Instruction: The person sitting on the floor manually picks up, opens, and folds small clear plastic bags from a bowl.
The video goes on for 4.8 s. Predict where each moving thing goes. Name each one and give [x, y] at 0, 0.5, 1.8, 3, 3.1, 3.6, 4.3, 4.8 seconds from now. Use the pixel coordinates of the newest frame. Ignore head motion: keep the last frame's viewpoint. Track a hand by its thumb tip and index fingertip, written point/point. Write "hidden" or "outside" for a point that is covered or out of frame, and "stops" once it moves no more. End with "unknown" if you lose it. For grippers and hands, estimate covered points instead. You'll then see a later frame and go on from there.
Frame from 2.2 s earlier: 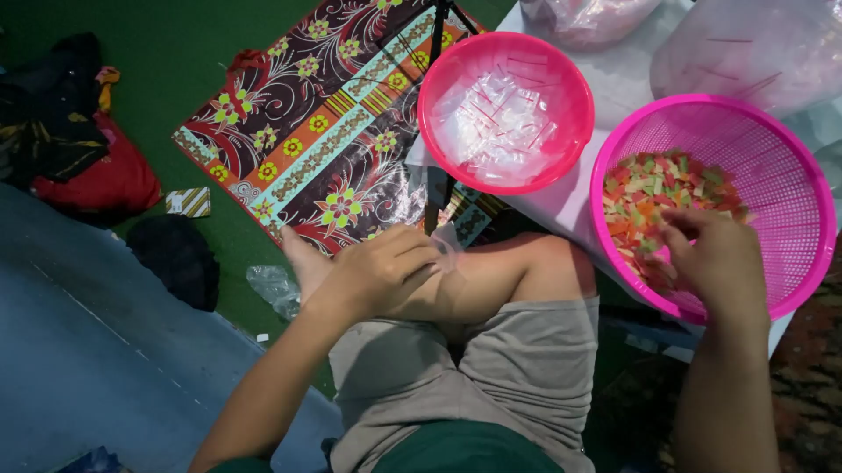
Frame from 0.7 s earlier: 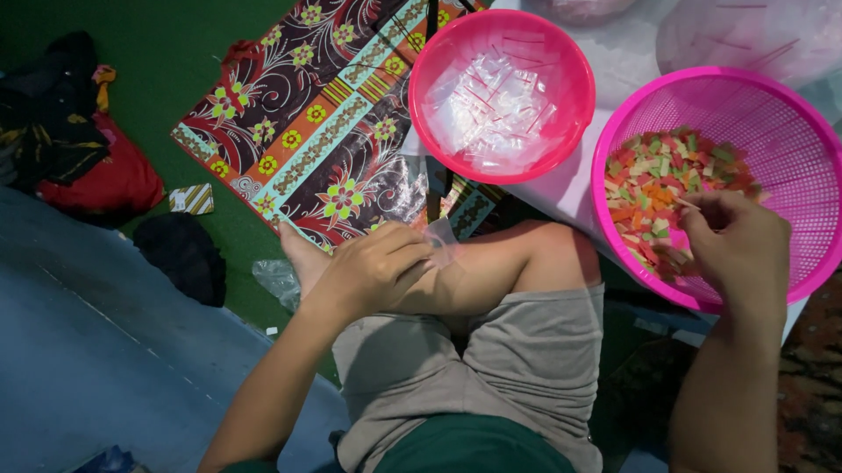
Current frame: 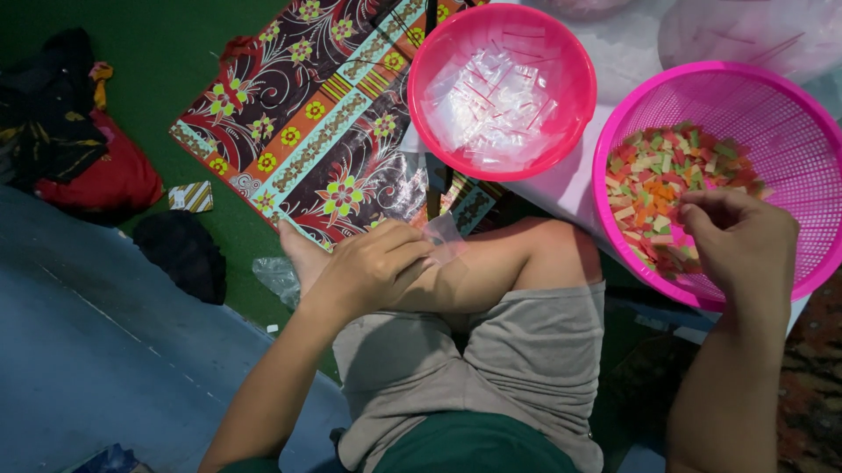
right hand: [688, 208]/[682, 201] [627, 243]/[634, 236] [664, 221]/[657, 219] [670, 212]/[670, 196] [666, 214]/[670, 200] [665, 212]/[674, 203] [670, 211]/[675, 198] [675, 209]/[676, 197]

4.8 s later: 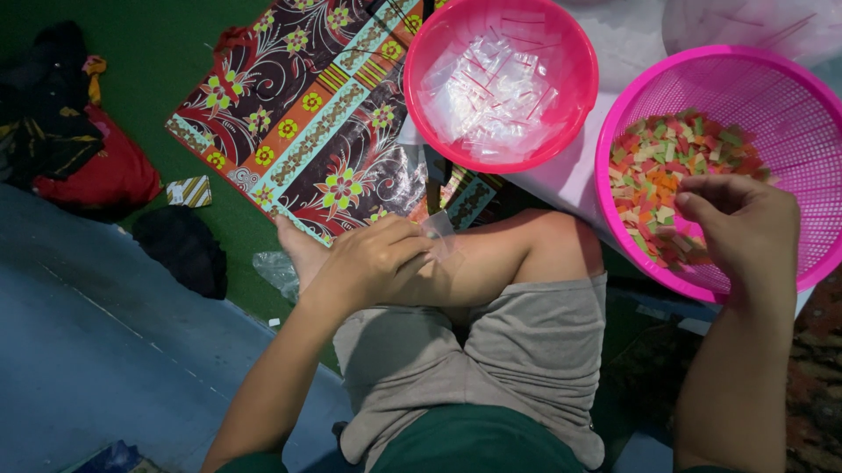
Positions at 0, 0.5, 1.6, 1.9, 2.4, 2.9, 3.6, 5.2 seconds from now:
small clear zip bag: [438, 236] [438, 237] [440, 236] [445, 234] [466, 238] [459, 244] [470, 260] hidden
small colored snack pieces: hidden hidden [687, 185] [683, 182] [488, 235] hidden hidden hidden
left hand: [427, 248]/[429, 250] [427, 248]/[429, 248] [424, 245]/[428, 250] [426, 246]/[434, 245] [461, 255]/[457, 236] [458, 256]/[452, 238] [466, 260]/[460, 258] [362, 225]/[358, 216]
right hand: [679, 199]/[680, 186] [680, 198]/[682, 184] [695, 189]/[691, 178] [690, 178]/[696, 173] [492, 238]/[501, 221] [467, 255]/[480, 229] [474, 261]/[474, 250] unknown

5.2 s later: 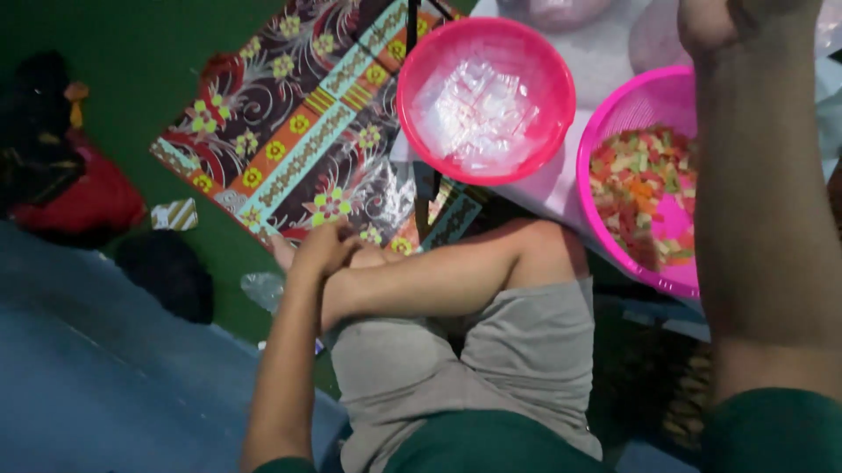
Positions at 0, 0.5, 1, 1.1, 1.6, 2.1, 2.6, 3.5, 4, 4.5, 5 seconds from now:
left hand: [358, 241]/[353, 233] [363, 238]/[358, 231] [360, 233]/[351, 234] [360, 234]/[352, 233] [359, 234]/[353, 233] [356, 236]/[350, 232] [356, 233]/[351, 231] [354, 233]/[349, 233] [357, 233]/[349, 232] [356, 236]/[351, 234] [377, 228]/[379, 222]

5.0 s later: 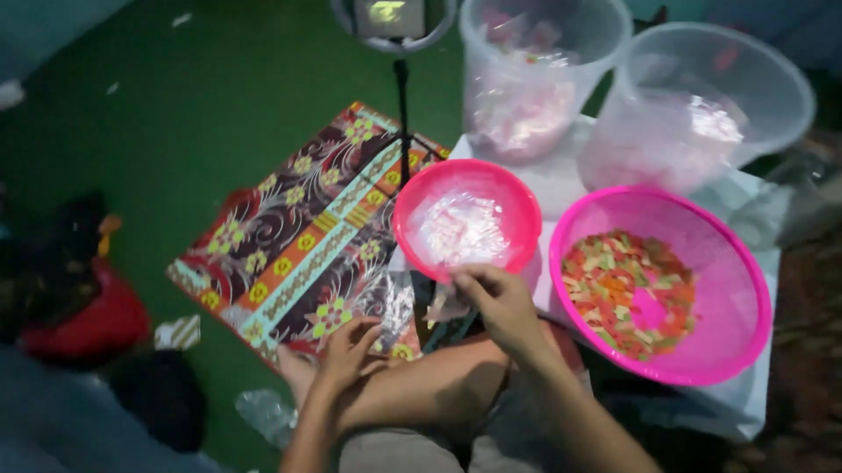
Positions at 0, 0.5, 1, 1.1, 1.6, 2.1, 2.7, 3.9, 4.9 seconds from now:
small clear zip bag: [447, 301] [432, 352] [434, 353] [435, 347] [428, 370] [438, 372] [460, 363] [453, 314] [449, 315]
left hand: [378, 330]/[380, 324] [425, 365]/[423, 363] [417, 364]/[417, 354] [411, 360]/[412, 351] [444, 383]/[430, 360] [437, 378]/[431, 367] [438, 371]/[442, 369] [448, 328]/[452, 325] [441, 321]/[448, 321]
right hand: [459, 275]/[449, 276] [445, 340]/[441, 324] [451, 342]/[454, 336] [458, 339]/[464, 324] [432, 380]/[437, 364] [445, 371]/[447, 362] [476, 361]/[468, 347] [584, 311]/[598, 306] [611, 280]/[613, 272]

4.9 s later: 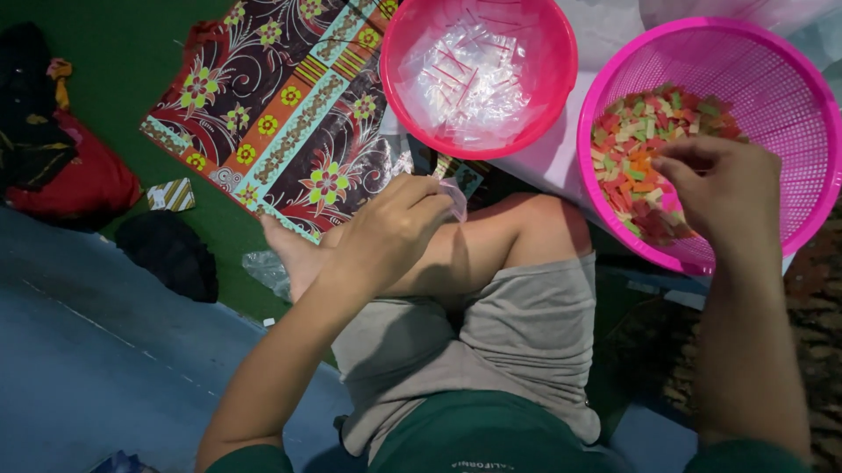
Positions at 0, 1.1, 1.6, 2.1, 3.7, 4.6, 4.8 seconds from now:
small clear zip bag: [451, 200] [466, 220] [472, 241] [470, 245] hidden hidden hidden
small colored snack pieces: [655, 158] [472, 214] hidden hidden hidden hidden hidden
left hand: [441, 206]/[449, 207] [464, 222]/[463, 203] [464, 242]/[466, 232] [470, 247]/[468, 244] [359, 209]/[354, 208] stops
right hand: [657, 160]/[661, 149] [477, 217]/[479, 200] [476, 241]/[478, 228] [473, 247]/[474, 238] unknown

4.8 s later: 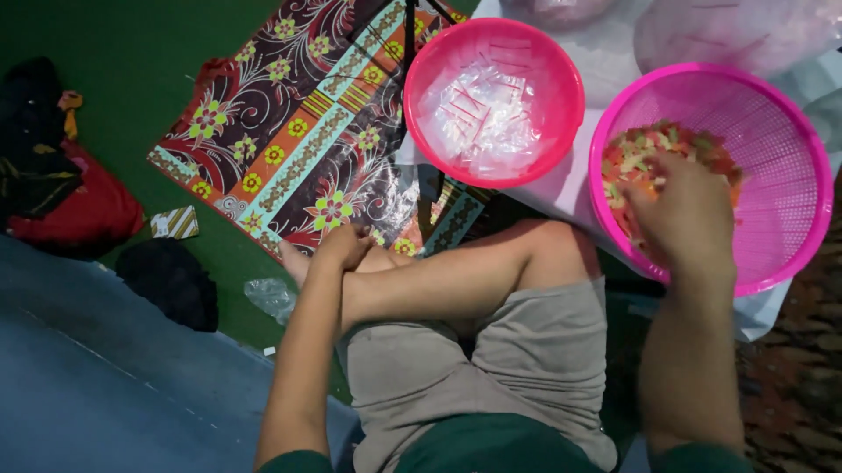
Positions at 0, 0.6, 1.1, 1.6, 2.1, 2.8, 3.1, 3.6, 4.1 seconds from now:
small clear zip bag: hidden hidden hidden hidden [493, 142] [468, 279] [464, 282] [464, 285] [461, 292]
left hand: [373, 238]/[369, 234] [364, 188]/[367, 190] [476, 135]/[469, 114] [460, 130]/[460, 127] [505, 137]/[506, 139] [459, 308]/[448, 284] [460, 301]/[446, 260] [456, 291]/[455, 285] [463, 303]/[458, 297]
right hand: [623, 187]/[641, 161] [629, 227]/[625, 225] [630, 210]/[628, 201] [617, 204]/[628, 193] [611, 198]/[657, 149] [482, 279]/[486, 269] [487, 280]/[492, 251] [471, 281]/[482, 267] [463, 294]/[465, 284]

